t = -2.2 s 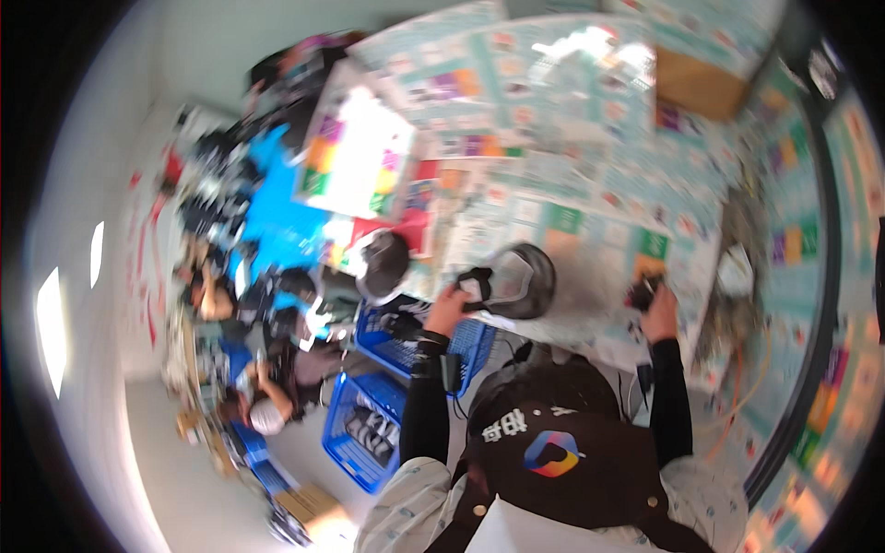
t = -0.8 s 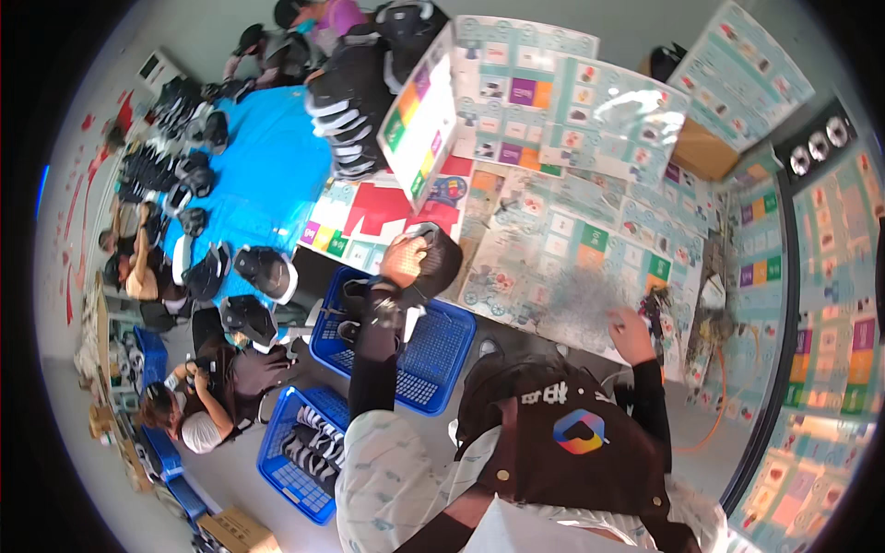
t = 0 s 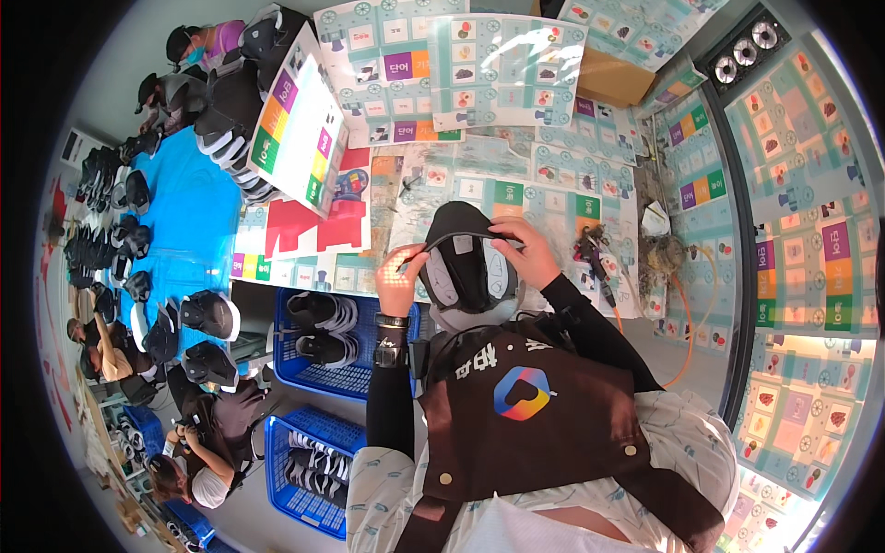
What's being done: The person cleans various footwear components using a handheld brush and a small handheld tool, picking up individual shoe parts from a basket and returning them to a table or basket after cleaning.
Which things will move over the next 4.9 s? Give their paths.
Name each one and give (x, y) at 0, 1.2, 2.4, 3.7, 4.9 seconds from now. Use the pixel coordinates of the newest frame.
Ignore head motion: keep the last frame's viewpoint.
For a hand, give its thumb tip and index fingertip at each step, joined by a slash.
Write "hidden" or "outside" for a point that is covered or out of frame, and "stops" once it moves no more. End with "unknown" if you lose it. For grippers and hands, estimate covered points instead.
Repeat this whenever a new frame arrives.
black and grey shoe upper: (467, 263) (452, 255) (475, 252) stops
spray gun with hoses: (592, 250) (592, 250) (591, 243) (568, 252) (562, 266)
left hand: (423, 252)/(421, 246) (432, 207)/(450, 197) (456, 222)/(447, 223) (468, 221)/(453, 224) (457, 234)/(457, 225)
right hand: (495, 240)/(495, 225) (514, 187)/(513, 171) (572, 261)/(580, 253) (563, 259)/(557, 251) (559, 273)/(553, 268)

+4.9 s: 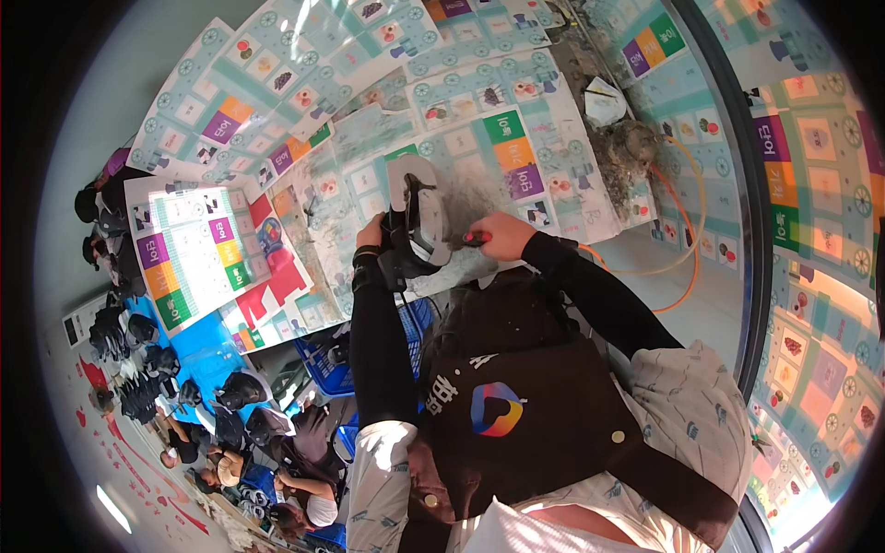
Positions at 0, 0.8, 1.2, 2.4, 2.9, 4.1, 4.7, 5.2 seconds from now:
black and grey shoe upper: (415, 221) (419, 199) (400, 204) (406, 238) (405, 248) (406, 256) (404, 255) (410, 233)
spray gun with hoses: (476, 239) (498, 209) (469, 206) (463, 232) (462, 235) (467, 246) (472, 256) (513, 195)
left hand: (383, 221)/(381, 209) (381, 198)/(388, 198) (367, 212)/(372, 208) (373, 212)/(372, 218) (370, 217)/(369, 222) (370, 233)/(371, 235) (368, 230)/(369, 233) (410, 240)/(409, 218)
right hand: (485, 238)/(477, 232) (506, 229)/(502, 218) (478, 214)/(468, 200) (476, 233)/(464, 225) (474, 235)/(463, 226) (481, 258)/(480, 255) (485, 268)/(480, 268) (521, 214)/(511, 205)

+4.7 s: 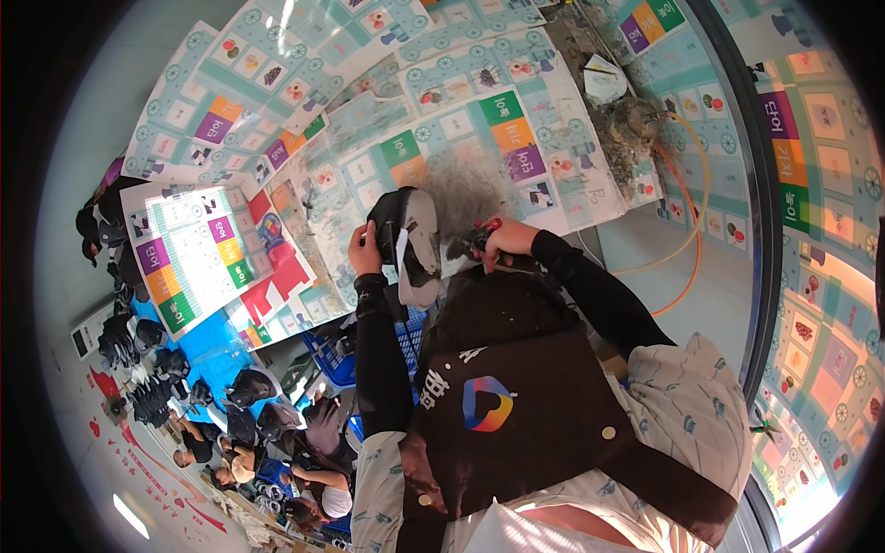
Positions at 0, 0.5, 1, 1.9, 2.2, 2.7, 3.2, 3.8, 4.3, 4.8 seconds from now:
black and grey shoe upper: (408, 242) (412, 219) (379, 216) (400, 183) (399, 184) (401, 186) (392, 194) (415, 160) (416, 173) (417, 191)
spray gun with hoses: (476, 241) (516, 176) (521, 181) (486, 206) (502, 199) (493, 204) (496, 215) (498, 183) (494, 189) (489, 199)
left hand: (370, 218)/(371, 221) (412, 227)/(410, 204) (373, 197)/(371, 185) (433, 158)/(426, 152) (432, 162)/(426, 154) (439, 163)/(433, 156) (419, 168)/(416, 158) (440, 172)/(434, 159) (446, 189)/(433, 183) (437, 222)/(426, 217)
right hand: (489, 252)/(485, 252) (525, 196)/(515, 187) (536, 203)/(524, 192) (498, 212)/(490, 202) (509, 205)/(500, 195) (510, 214)/(505, 205) (508, 224)/(500, 212) (509, 193)/(505, 185) (504, 200)/(501, 191) (502, 213)/(490, 193)

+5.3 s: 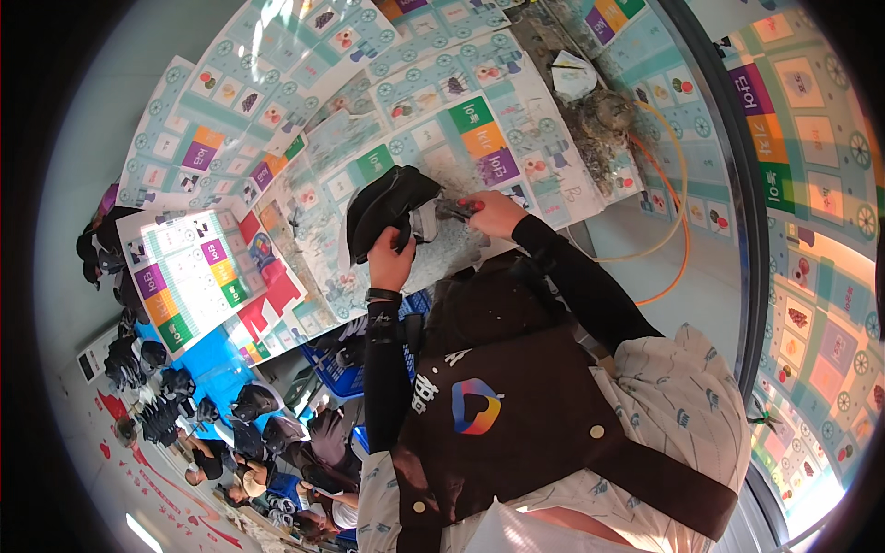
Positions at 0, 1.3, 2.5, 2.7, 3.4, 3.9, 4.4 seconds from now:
black and grey shoe upper: (390, 210) (383, 234) (384, 218) (382, 207) (387, 203) stops
spray gun with hoses: (458, 209) (500, 169) (498, 163) (510, 153) (465, 188) (470, 190) (493, 178)
left hand: (412, 236)/(401, 235) (333, 270)/(331, 251) (336, 227)/(343, 228) (339, 216)/(345, 218) (353, 205)/(360, 207) (356, 201)/(364, 206) (338, 206)/(341, 202)
right hand: (474, 224)/(463, 206) (405, 178)/(409, 187) (513, 173)/(514, 157) (514, 170)/(522, 150) (466, 207)/(472, 199) (488, 203)/(483, 195) (507, 192)/(494, 174)

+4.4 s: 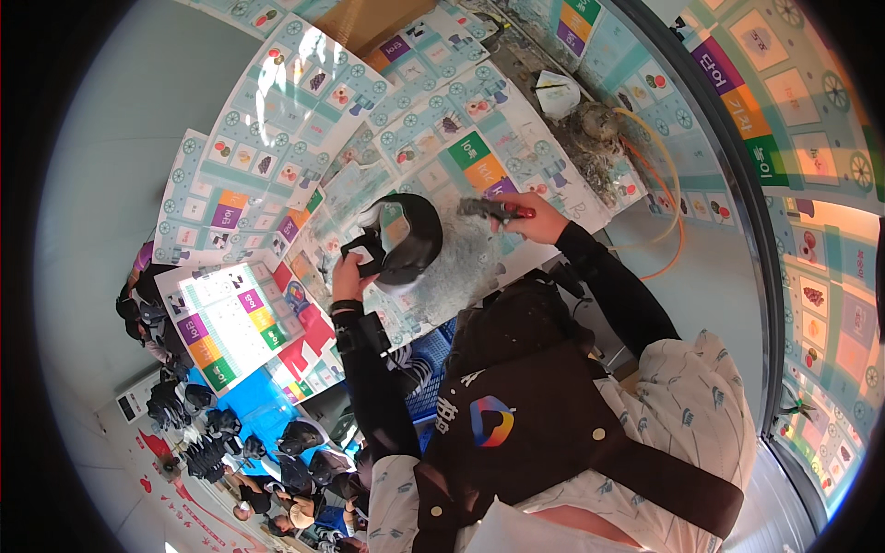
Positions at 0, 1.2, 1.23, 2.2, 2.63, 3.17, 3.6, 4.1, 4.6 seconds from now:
black and grey shoe upper: (401, 241) (392, 235) (390, 236) (392, 247) (394, 249) (390, 263) (424, 326) (224, 453) (212, 418)
spray gun with hoses: (489, 210) (495, 230) (493, 236) (480, 226) (487, 230) (475, 256) (487, 200) (472, 206) (471, 221)
left hand: (359, 252)/(361, 247) (348, 253)/(352, 243) (345, 255)/(349, 244) (355, 248)/(354, 240) (356, 249)/(354, 241) (344, 272)/(344, 265) (397, 365)/(396, 362) (222, 519)/(221, 534) (283, 317)/(288, 313)
right hand: (507, 221)/(494, 205) (512, 238)/(500, 224) (511, 241)/(499, 228) (495, 244)/(478, 227) (505, 237)/(490, 221) (498, 256)/(482, 246) (502, 201)/(487, 173) (462, 225)/(451, 219) (499, 277)/(493, 268)

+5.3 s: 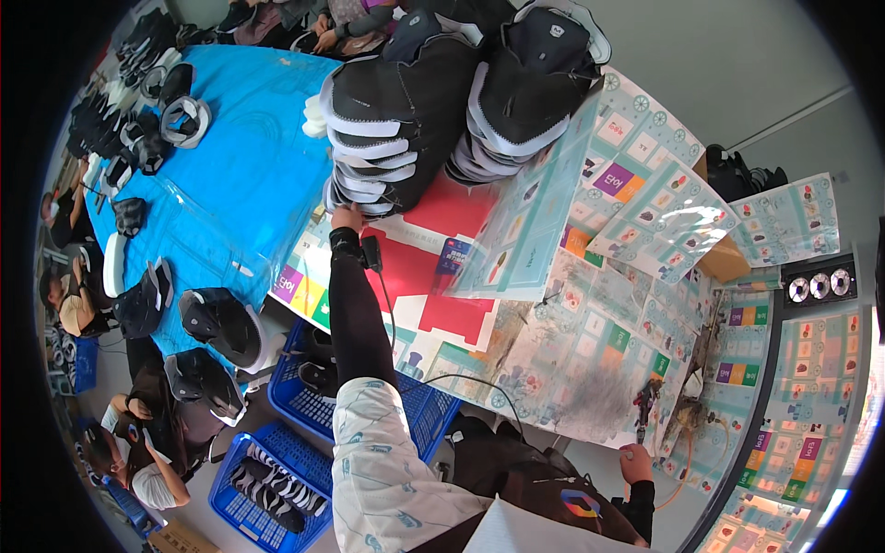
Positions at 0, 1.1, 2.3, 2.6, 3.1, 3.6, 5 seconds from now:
stack of black shoe uppers: (394, 127) (390, 267) (416, 331) stops
black and grey shoe upper: hidden (392, 209) (452, 298) (431, 277) (375, 256) (402, 269) (671, 439)
left hand: (356, 194)/(358, 210) (398, 337)/(398, 348) (481, 268)/(457, 204) (468, 235)/(473, 213) (466, 203)/(457, 200) (400, 169)/(390, 165) (357, 180)/(314, 183)
right hand: (625, 453)/(624, 447) (616, 399)/(613, 390) (623, 418)/(623, 410) (630, 422)/(630, 415) (625, 413)/(623, 408) (620, 408)/(617, 402) (703, 444)/(704, 447)

